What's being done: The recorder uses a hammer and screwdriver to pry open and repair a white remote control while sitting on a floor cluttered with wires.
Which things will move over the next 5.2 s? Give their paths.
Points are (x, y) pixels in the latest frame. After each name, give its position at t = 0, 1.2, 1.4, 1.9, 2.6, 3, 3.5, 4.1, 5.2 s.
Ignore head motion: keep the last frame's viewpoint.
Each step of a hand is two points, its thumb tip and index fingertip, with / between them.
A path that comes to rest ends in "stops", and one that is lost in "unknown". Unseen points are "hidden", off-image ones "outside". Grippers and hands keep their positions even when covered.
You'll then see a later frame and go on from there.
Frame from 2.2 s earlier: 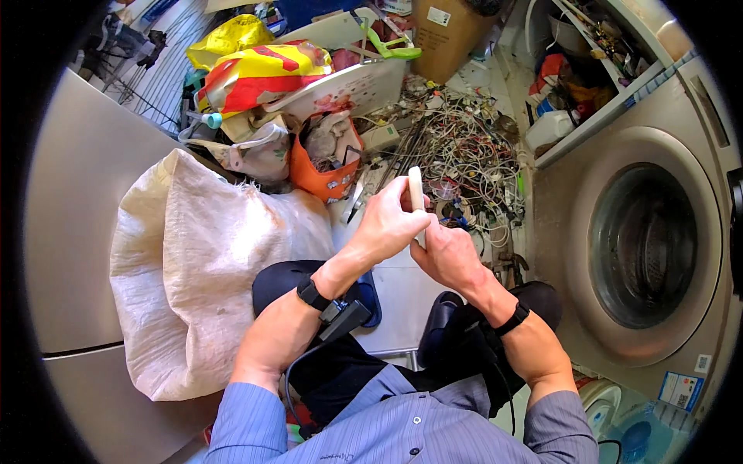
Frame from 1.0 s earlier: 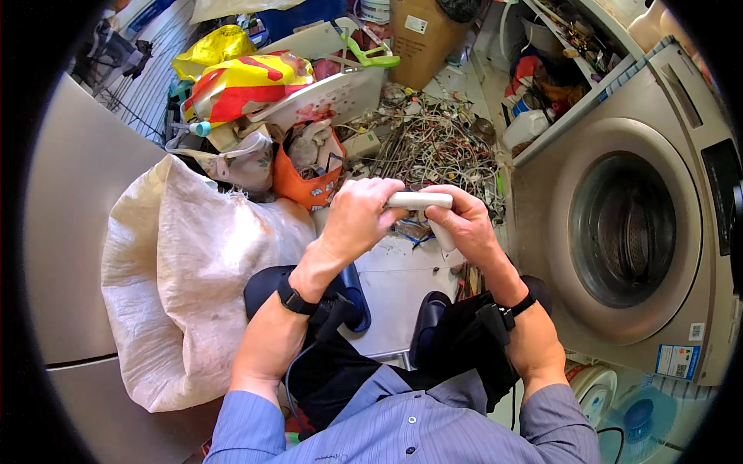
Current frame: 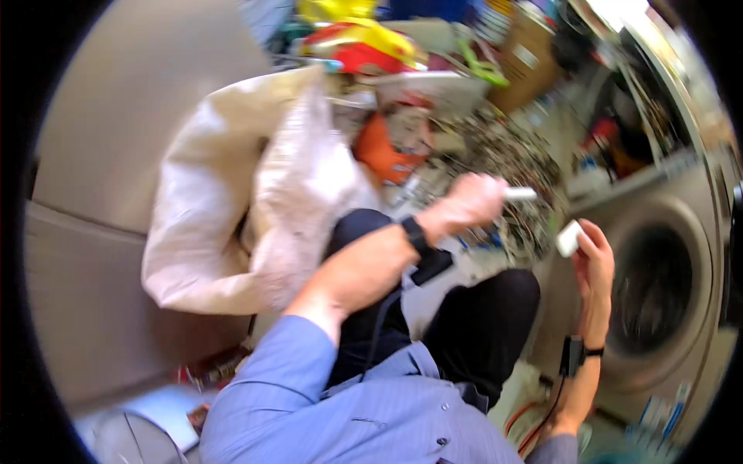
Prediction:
white remote control: (511, 194) (476, 213) (458, 231) (434, 258) (445, 257) stops
wooden-handled claw hammer: hidden (483, 365) (483, 365) (487, 367) (501, 275) (484, 246) (489, 249) (493, 236) (479, 251)
left hand: (500, 197)/(498, 195) (478, 222)/(472, 218) (455, 236)/(450, 234) (431, 263)/(428, 258) (436, 261)/(433, 257) (435, 260)/(434, 259) stops
right hand: (584, 228)/(581, 217) (505, 346)/(511, 347) (492, 352)/(499, 354) (460, 371)/(472, 371) (486, 300)/(488, 298) (473, 272)/(478, 270) (478, 276)/(483, 274) (479, 266)/(484, 260) (470, 275)/(476, 275)

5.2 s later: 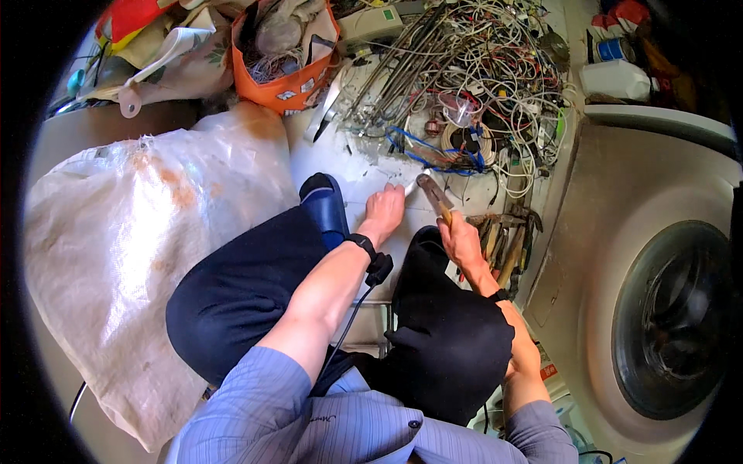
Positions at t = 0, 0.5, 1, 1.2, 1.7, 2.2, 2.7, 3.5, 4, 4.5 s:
white remote control: (410, 188) (407, 193) (406, 183) (408, 183) (412, 182) (411, 185) (413, 177) (410, 183) (420, 206) (424, 204)
wooden-handled claw hammer: (442, 206) (444, 203) (424, 205) (447, 199) (444, 196) (445, 190) (457, 176) (441, 197) (472, 189) (462, 181)
left hand: (398, 194)/(396, 192) (391, 202)/(391, 202) (390, 185)/(388, 184) (395, 189)/(391, 191) (399, 191)/(398, 193) (398, 192)/(398, 193) (393, 192)/(392, 193) (395, 189)/(396, 191) (413, 226)/(410, 227) (418, 211)/(411, 196)
right hand: (440, 218)/(449, 215) (443, 214)/(454, 215) (437, 219)/(444, 211) (440, 211)/(444, 202) (441, 208)/(445, 198) (449, 201)/(451, 196) (446, 187)/(451, 184) (439, 206)/(446, 205) (455, 187)/(458, 188) (445, 183)/(451, 188)

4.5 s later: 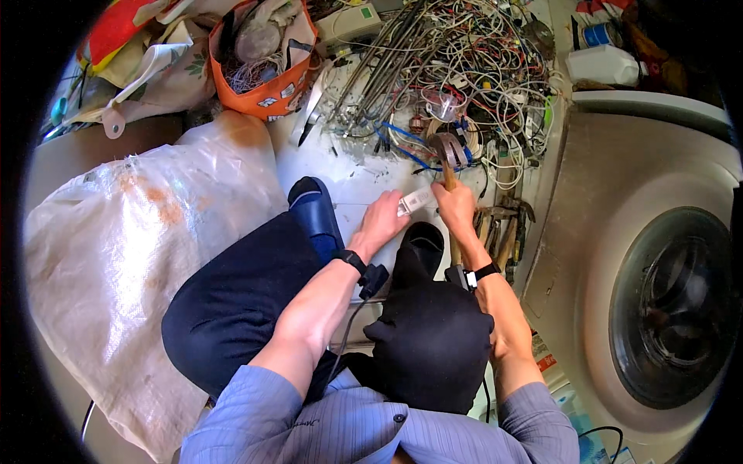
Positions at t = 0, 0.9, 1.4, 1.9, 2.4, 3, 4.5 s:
white remote control: (413, 202) (396, 180) (393, 173) (399, 173) (406, 181) (400, 164) (404, 175)
wooden-handled claw hammer: (449, 177) (442, 188) (448, 186) (440, 190) (457, 183) (450, 190) (481, 238)
left hand: (408, 209)/(400, 195) (388, 196)/(378, 196) (384, 188)/(376, 189) (387, 188)/(385, 192) (407, 199)/(394, 197) (419, 190)/(420, 188) (416, 186)/(407, 146)
right hand: (434, 180)/(440, 184) (433, 200)/(437, 188) (441, 200)/(440, 193) (431, 195)/(435, 185) (437, 182)/(438, 181) (431, 191)/(431, 189) (467, 238)/(470, 239)

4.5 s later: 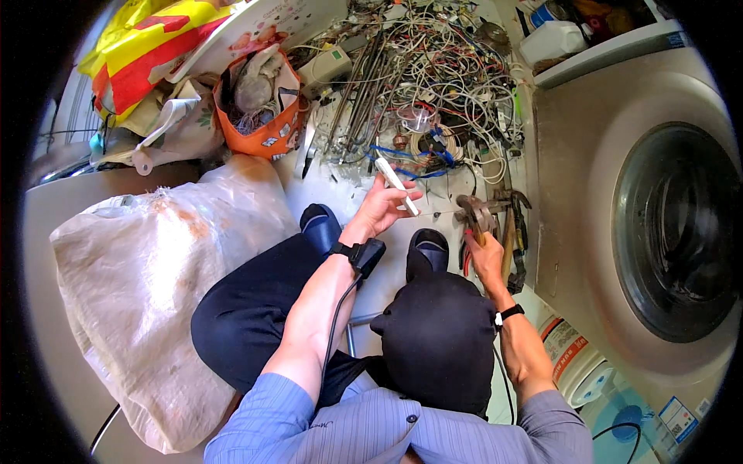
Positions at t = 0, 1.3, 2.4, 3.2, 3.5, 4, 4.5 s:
white remote control: (396, 186) (363, 138) (378, 171) (396, 165) (398, 164) (379, 161) (415, 202)
left hand: (407, 192)/(395, 161) (362, 149)/(355, 114) (397, 162)/(393, 107) (393, 150)/(405, 117) (379, 142)/(390, 126) (359, 121)/(424, 147) (358, 123)/(424, 146)
right hand: (467, 234)/(471, 235) (372, 149)/(377, 91) (391, 174)/(390, 114) (403, 175)/(411, 147) (396, 178)/(399, 143) (389, 170)/(387, 118) (399, 120)/(389, 122)

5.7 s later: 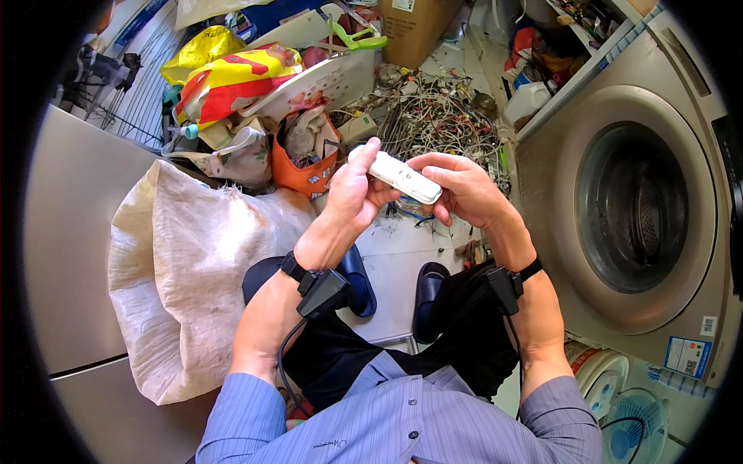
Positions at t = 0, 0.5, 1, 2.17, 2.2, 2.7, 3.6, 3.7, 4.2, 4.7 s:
white remote control: (398, 175) (381, 175) (388, 177) (365, 169) (367, 169) (384, 158) (394, 166) (393, 166) (400, 174) (410, 186)
left hand: (369, 135)/(381, 150) (369, 135)/(377, 162) (364, 136)/(381, 161) (363, 139)/(386, 142) (360, 140)/(388, 142) (393, 145)/(399, 139) (388, 156)/(385, 125) (384, 156)/(381, 127) (403, 173)/(403, 143) (416, 187)/(417, 164)
right hand: (427, 165)/(407, 168) (412, 172)/(395, 179) (414, 167)/(397, 168) (392, 185)/(388, 172) (392, 186)/(389, 173) (378, 205)/(381, 174) (393, 203)/(406, 181) (394, 200)/(406, 175) (408, 164)/(397, 166) (420, 183)/(413, 170)

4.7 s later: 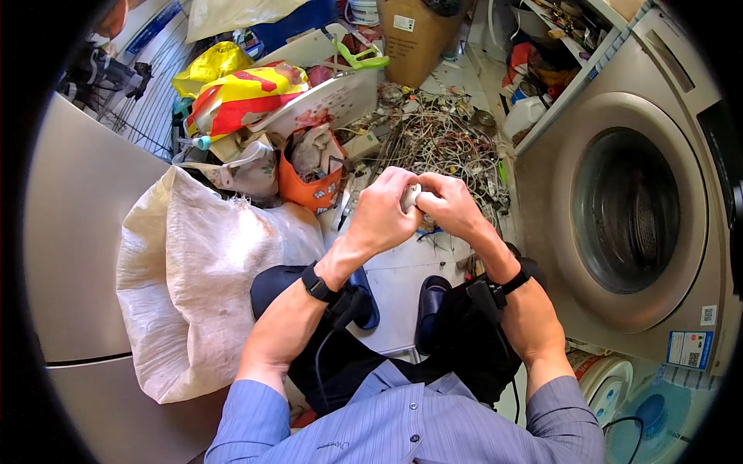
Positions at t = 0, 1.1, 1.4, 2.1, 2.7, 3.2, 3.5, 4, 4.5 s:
white remote control: (411, 197) (413, 178) (413, 179) (390, 213) (401, 201) (400, 178) (401, 177) (399, 177) (391, 199)
left hand: (416, 197)/(417, 176) (415, 185)/(409, 162) (416, 182)/(411, 168) (406, 174)/(412, 201) (403, 168)/(406, 200) (400, 164)/(401, 190) (395, 160)/(397, 183) (393, 157)/(399, 176) (399, 151)/(413, 170)
right hand: (421, 194)/(414, 183) (419, 169)/(411, 164) (424, 173)/(419, 172) (412, 168)/(407, 179) (413, 167)/(411, 177) (403, 156)/(404, 174) (406, 154)/(408, 169) (410, 160)/(411, 166) (401, 153)/(407, 171)

